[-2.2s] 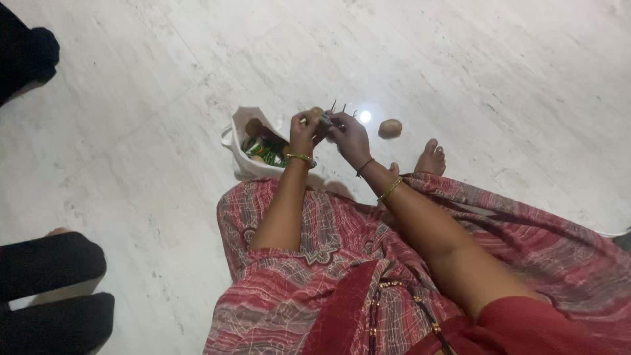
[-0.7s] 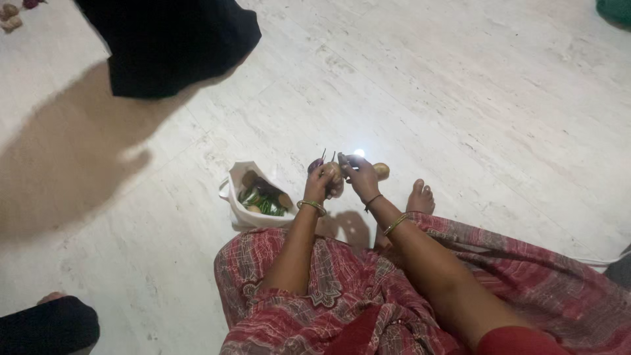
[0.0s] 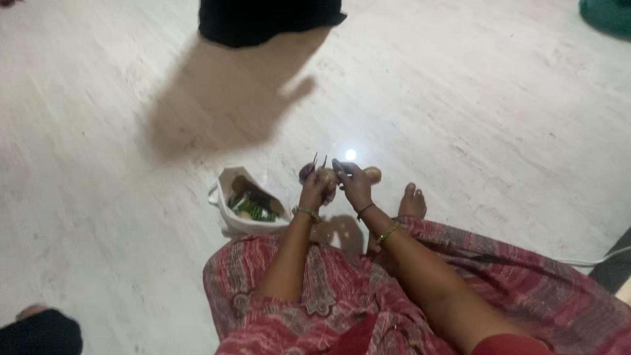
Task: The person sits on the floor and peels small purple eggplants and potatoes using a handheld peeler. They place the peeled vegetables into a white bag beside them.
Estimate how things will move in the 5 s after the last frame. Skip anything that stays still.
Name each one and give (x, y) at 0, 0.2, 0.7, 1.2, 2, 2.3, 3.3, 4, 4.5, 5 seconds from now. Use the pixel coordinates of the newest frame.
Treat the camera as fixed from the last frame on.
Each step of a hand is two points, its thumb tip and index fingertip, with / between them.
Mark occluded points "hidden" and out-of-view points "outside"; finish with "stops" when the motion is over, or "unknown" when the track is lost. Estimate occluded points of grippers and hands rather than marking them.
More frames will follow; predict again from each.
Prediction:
brown potato: (326, 178) (312, 172) (325, 177) (327, 180) (323, 181) (323, 178) (330, 178) (329, 179) (325, 178) (311, 176)
small grey peeler: (338, 167) (324, 174) (337, 167) (336, 166) (327, 171) (328, 171) (338, 168) (335, 165) (331, 167) (320, 176)
left hand: (330, 173)/(331, 169) (315, 168)/(312, 164) (328, 175)/(326, 169) (328, 174)/(330, 167) (324, 173)/(326, 177) (319, 172)/(322, 174) (330, 168)/(330, 168) (323, 168)/(330, 170) (315, 164)/(326, 168) (309, 163)/(319, 165)
right hand: (338, 169)/(341, 167) (330, 180)/(330, 172) (338, 172)/(338, 166) (336, 167)/(338, 164) (330, 173)/(329, 167) (330, 177)/(330, 169) (339, 173)/(339, 166) (338, 170)/(336, 166) (333, 172)/(332, 165) (325, 183)/(323, 176)

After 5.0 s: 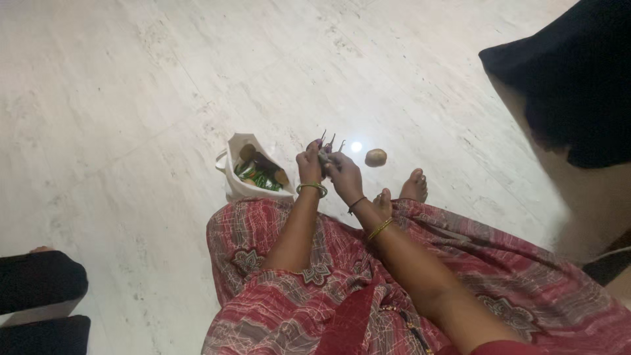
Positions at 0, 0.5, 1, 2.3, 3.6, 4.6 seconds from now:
left hand: (313, 143)/(324, 146) (318, 147)/(331, 156) (312, 148)/(324, 155) (321, 149)/(324, 155) (315, 140)/(316, 145) (319, 147)/(317, 154)

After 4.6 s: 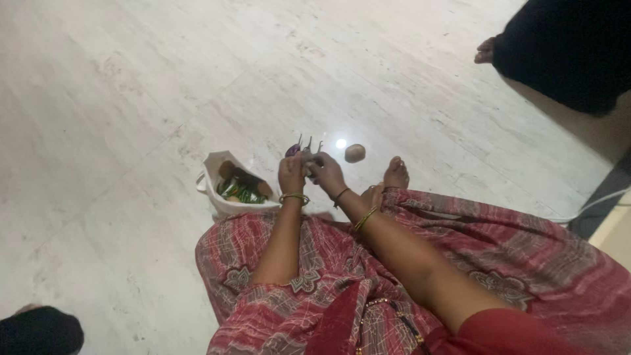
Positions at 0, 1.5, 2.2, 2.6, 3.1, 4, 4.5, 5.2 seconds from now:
small grey peeler: (311, 159) (300, 167) (300, 166) (317, 151) (309, 159) (311, 155) (299, 160) (317, 148)
left hand: (299, 155)/(299, 162) (289, 152)/(295, 163) (286, 152)/(290, 157) (306, 154)/(311, 159) (296, 155)/(304, 159) (294, 152)/(305, 156) (289, 147)/(297, 156) (305, 153)/(312, 156)
right hand: (309, 164)/(311, 161) (302, 172)/(302, 168) (300, 170)/(301, 165) (316, 156)/(318, 150) (310, 164)/(309, 160) (313, 159)/(314, 152) (302, 164)/(303, 157) (320, 154)/(320, 147)

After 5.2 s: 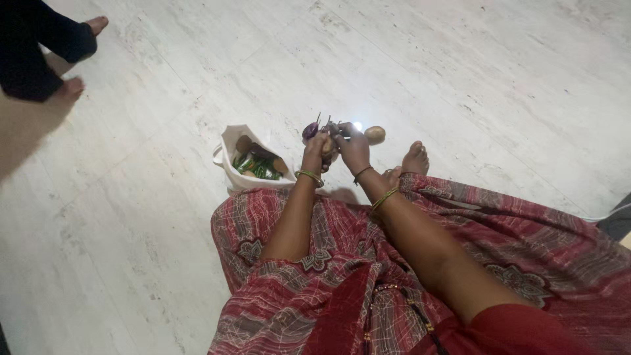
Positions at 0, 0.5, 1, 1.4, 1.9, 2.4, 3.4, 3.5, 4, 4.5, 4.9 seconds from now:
brown potato: (326, 146) (309, 143) (316, 139) (315, 140) (314, 143) (326, 142) (330, 147) (326, 147) (306, 140) (315, 138) (324, 147)
small grey peeler: (334, 130) (319, 144) (329, 136) (327, 136) (324, 140) (336, 131) (336, 132) (332, 135) (310, 148) (329, 134) (330, 133)
left hand: (322, 135)/(329, 138) (299, 133)/(312, 137) (312, 134)/(321, 143) (309, 131)/(316, 133) (313, 130)/(309, 135) (316, 132)/(328, 139) (326, 136)/(328, 140) (321, 134)/(325, 138) (291, 134)/(306, 135) (304, 130)/(319, 126) (320, 134)/(326, 141)
right hand: (337, 136)/(338, 129) (322, 148)/(323, 140) (329, 139)/(330, 136) (329, 140)/(329, 137) (326, 144)/(325, 138) (339, 137)/(342, 127) (339, 136)/(340, 128) (335, 137)/(335, 129) (317, 152)/(314, 143) (332, 140)/(331, 132) (334, 139)/(332, 131)

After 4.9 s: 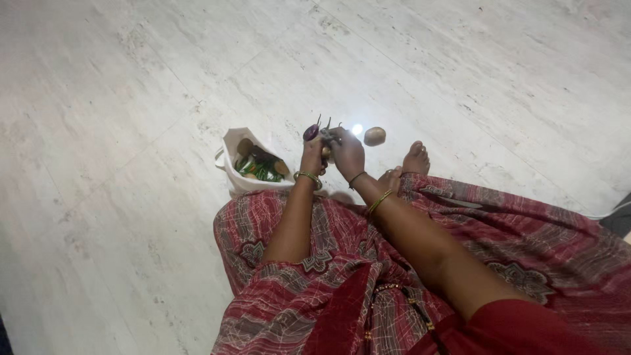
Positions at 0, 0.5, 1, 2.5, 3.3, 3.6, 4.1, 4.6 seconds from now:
brown potato: (323, 149) (311, 141) (326, 147) (321, 149) (315, 145) (317, 146) (315, 148) (303, 147)
small grey peeler: (328, 135) (316, 145) (333, 130) (326, 133) (323, 133) (323, 134) (320, 137) (314, 144)
left hand: (319, 136)/(325, 143) (304, 135)/(318, 135) (319, 139)/(328, 145) (316, 137)/(320, 138) (309, 135)/(307, 136) (311, 134)/(313, 136) (309, 135)/(312, 138) (293, 132)/(301, 137)
right hand: (333, 141)/(331, 133) (321, 149)/(320, 139) (339, 135)/(337, 125) (332, 138)/(329, 129) (329, 140)/(326, 130) (329, 139)/(328, 129) (324, 142)/(322, 132) (318, 148)/(316, 137)

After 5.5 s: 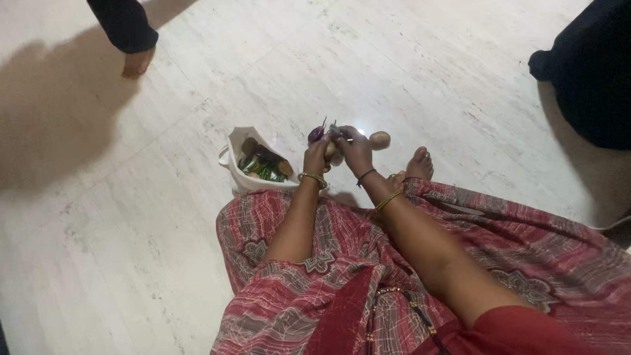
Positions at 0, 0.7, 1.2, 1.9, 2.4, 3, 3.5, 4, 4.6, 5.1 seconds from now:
brown potato: (329, 149) (327, 145) (315, 141) (312, 141) (331, 145) (329, 143) (316, 139) (321, 142) (333, 145) (313, 138)
small grey peeler: (336, 132) (335, 130) (326, 136) (325, 136) (340, 130) (337, 129) (328, 136) (333, 133) (341, 127) (325, 140)
left hand: (325, 137)/(332, 142) (321, 136)/(329, 141) (314, 133)/(313, 132) (311, 136)/(309, 130) (326, 138)/(331, 134) (326, 142)/(330, 133) (319, 136)/(319, 128) (321, 137)/(321, 130) (329, 139)/(334, 138) (307, 134)/(310, 133)

